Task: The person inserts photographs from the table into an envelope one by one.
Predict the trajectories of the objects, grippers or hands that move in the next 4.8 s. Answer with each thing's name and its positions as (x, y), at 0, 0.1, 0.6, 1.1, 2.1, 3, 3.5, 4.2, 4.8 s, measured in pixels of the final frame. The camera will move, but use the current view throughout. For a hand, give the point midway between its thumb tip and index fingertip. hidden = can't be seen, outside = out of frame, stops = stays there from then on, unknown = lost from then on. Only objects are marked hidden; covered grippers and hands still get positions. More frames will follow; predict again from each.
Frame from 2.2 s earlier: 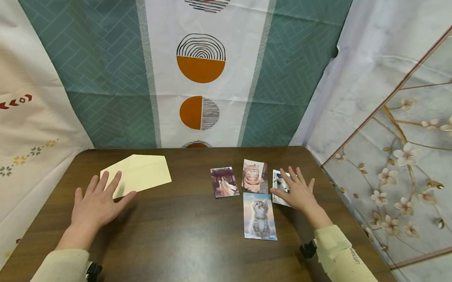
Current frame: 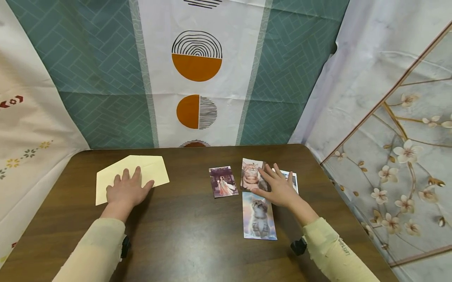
pale yellow envelope: (136, 173) (136, 173) (135, 174) (137, 175) (148, 183) (145, 182) (148, 183) stops
left hand: (142, 175) (143, 176) (142, 182) (143, 184) (145, 197) (157, 191) (155, 197) stops
right hand: (255, 179) (253, 180) (249, 182) (246, 183) (230, 174) (226, 170) stops

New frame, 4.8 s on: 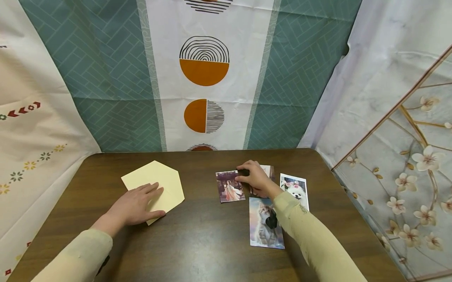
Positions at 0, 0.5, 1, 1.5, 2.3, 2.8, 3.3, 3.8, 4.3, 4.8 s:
left hand: (161, 201) (162, 202) (162, 202) (159, 204) (152, 203) (155, 203) (150, 197) (149, 197) (149, 200) (148, 201)
right hand: (234, 174) (234, 174) (234, 174) (233, 173) (235, 171) (239, 170) (241, 170) stops

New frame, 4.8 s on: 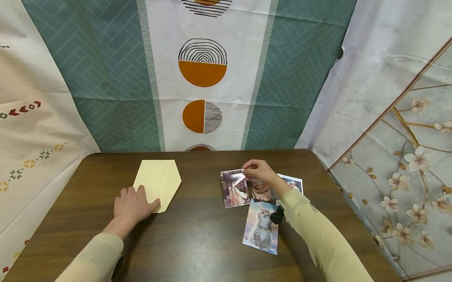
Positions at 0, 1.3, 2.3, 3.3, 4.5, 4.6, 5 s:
left hand: (146, 200) (147, 196) (149, 191) (149, 189) (152, 194) (152, 192) (152, 188)

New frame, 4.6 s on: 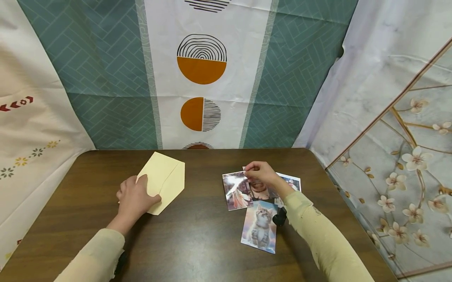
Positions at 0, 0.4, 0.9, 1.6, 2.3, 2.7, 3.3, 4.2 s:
purple photo of a woman in a dress: (237, 190) (237, 190) (237, 191) (235, 191) (232, 191) (229, 191) (222, 190) (212, 187)
left hand: (149, 191) (149, 187) (150, 187) (153, 188) (157, 186) stops
right hand: (243, 173) (242, 173) (242, 173) (240, 174) (237, 173) (234, 173) (228, 171) (217, 168)

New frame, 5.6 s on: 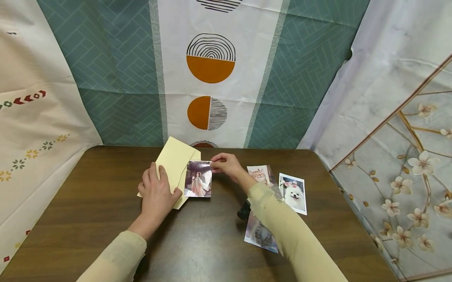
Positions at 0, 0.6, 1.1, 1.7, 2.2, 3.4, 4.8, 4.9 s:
purple photo of a woman in a dress: (198, 179) (195, 175) (194, 174) (193, 171) (192, 172) hidden hidden hidden
left hand: (167, 178) (172, 176) stops
right hand: (208, 163) (204, 161) (200, 159) (198, 157) (197, 160) (198, 160) (256, 157) (258, 158)

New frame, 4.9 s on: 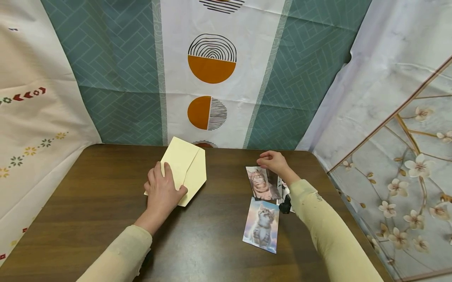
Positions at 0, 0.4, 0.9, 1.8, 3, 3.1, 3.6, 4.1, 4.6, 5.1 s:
right hand: (257, 159) (260, 160) (264, 158) (267, 164) (265, 169) (266, 170) (267, 170) (266, 169) (266, 168) (266, 163)

